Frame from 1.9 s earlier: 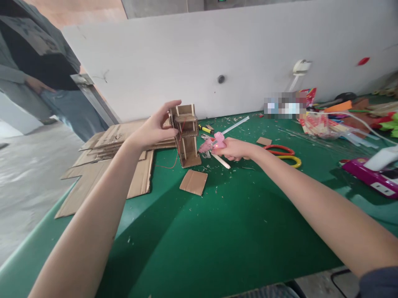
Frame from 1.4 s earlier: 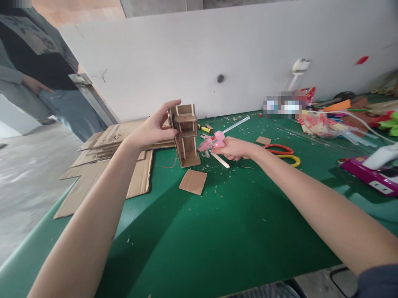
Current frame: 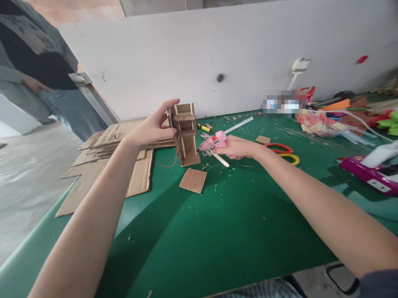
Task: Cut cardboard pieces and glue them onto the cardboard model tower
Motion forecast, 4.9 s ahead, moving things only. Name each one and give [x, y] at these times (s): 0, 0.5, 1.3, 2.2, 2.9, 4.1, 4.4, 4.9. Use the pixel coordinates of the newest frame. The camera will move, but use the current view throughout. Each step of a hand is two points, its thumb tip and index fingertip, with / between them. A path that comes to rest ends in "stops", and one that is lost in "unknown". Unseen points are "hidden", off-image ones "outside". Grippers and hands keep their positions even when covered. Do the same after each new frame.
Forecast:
pink glue gun: [216, 142] [216, 143] [206, 150] [204, 153] stops
right hand: [213, 153]/[222, 153] [212, 154]/[221, 154] [203, 161]/[206, 161] [202, 162]/[193, 156] [203, 163]/[190, 159] [202, 161]/[197, 158] [201, 162]/[189, 155] [202, 162]/[192, 157]

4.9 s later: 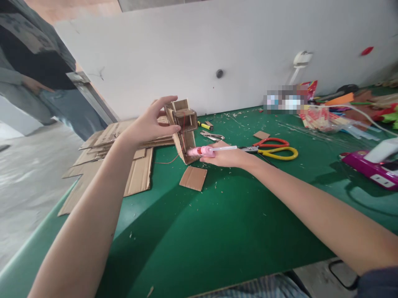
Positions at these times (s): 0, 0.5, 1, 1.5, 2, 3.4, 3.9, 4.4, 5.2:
pink glue gun: [204, 151] [205, 152] [205, 150] [204, 149] [203, 149] [208, 146] [208, 146] [204, 143] [203, 142]
left hand: [180, 130]/[180, 99] [180, 130]/[180, 99] [178, 130]/[177, 99] [179, 130]/[178, 99] [182, 132]/[181, 100] [171, 124]/[175, 102] [169, 125]/[174, 105] unknown
right hand: [202, 160]/[192, 154] [203, 160]/[194, 155] [204, 158]/[190, 152] [202, 158]/[196, 155] [203, 159]/[192, 154] [207, 158]/[199, 152] [207, 157]/[199, 153] [200, 152]/[206, 156] [200, 152]/[209, 155]

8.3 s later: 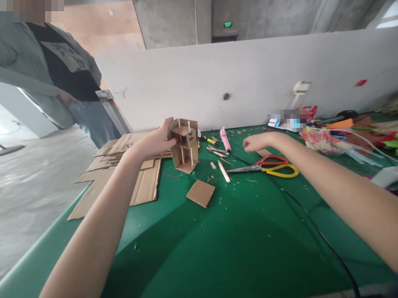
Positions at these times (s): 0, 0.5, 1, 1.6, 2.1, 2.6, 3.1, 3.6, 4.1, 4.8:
pink glue gun: [225, 138] [225, 138] [225, 138] [225, 138] [225, 138] [222, 138] [242, 133] [248, 135] [247, 134] [244, 134]
red and yellow scissors: [266, 167] hidden hidden [252, 123] [165, 100] [103, 173] [116, 190] [124, 187] [117, 188] [117, 188]
left hand: [177, 141]/[176, 119] [177, 142]/[176, 120] [177, 141]/[176, 119] [192, 124]/[184, 104] [173, 126]/[176, 111] [114, 188]/[102, 172] [117, 202]/[115, 188] [131, 196]/[135, 179] [168, 201]/[175, 188] [198, 190]/[191, 177]

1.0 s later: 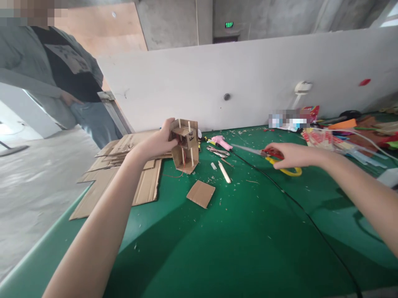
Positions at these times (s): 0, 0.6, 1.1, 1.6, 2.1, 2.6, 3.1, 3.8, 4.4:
pink glue gun: [221, 142] [221, 142] [221, 142] [222, 139] [242, 135] [247, 136] [246, 135] [243, 135] [242, 135]
red and yellow scissors: hidden [249, 126] [161, 105] [102, 174] [116, 191] [124, 188] [116, 190] stops
square cardboard piece: [201, 194] [201, 194] [201, 194] [201, 194] [201, 194] [201, 194] [201, 194] [201, 194] [202, 180]
left hand: [177, 142]/[175, 121] [190, 126]/[183, 106] [171, 129]/[175, 113] [114, 189]/[102, 173] [117, 203]/[115, 190] [131, 197]/[135, 180] [168, 203]/[174, 190] [197, 192]/[191, 178] [203, 178]/[198, 173]

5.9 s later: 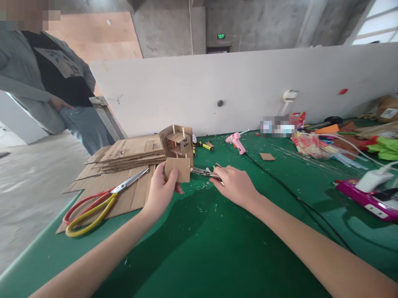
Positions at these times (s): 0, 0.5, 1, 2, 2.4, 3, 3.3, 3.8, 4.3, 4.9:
square cardboard piece: [178, 170] [178, 169] [179, 170] [182, 175] [182, 175] [184, 182] [186, 191] [186, 189] [187, 189] [192, 191]
metal hole punch pliers: [206, 173] [206, 173] [206, 173] [206, 181] [207, 181] [208, 182] [208, 185] [205, 188] [205, 190] [208, 194]
left hand: [179, 169]/[176, 164] [180, 170]/[176, 163] [180, 169]/[176, 163] [187, 176]/[181, 168] [187, 176]/[181, 167] [193, 190]/[188, 183] [194, 192]/[190, 189] [194, 192]/[189, 191] [198, 194]/[191, 191] [201, 197]/[196, 192]
right hand: [214, 179]/[216, 178] [214, 178]/[217, 179] [215, 178]/[217, 179] [212, 188]/[215, 187] [209, 188]/[212, 184] [208, 187]/[208, 185] [209, 190]/[208, 181] [207, 195]/[207, 188] [207, 197]/[209, 195] [204, 201]/[210, 201]

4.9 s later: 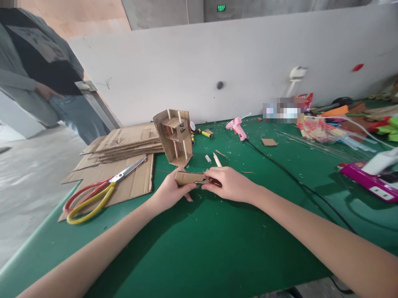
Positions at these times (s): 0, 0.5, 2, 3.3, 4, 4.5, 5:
metal hole punch pliers: [206, 180] [207, 177] [205, 173] [204, 174] [209, 175] [210, 174] [211, 172]
left hand: [198, 184]/[193, 178] [198, 182]/[191, 175] [197, 180]/[196, 178] [199, 181]/[196, 180] [203, 182]/[201, 177] [202, 182]/[198, 178] [205, 177]/[205, 176]
right hand: [202, 187]/[208, 187] [202, 184]/[206, 180] [209, 171]/[213, 176] [210, 168]/[215, 177] [215, 162]/[219, 173] [214, 163]/[221, 181] [211, 162]/[217, 172]

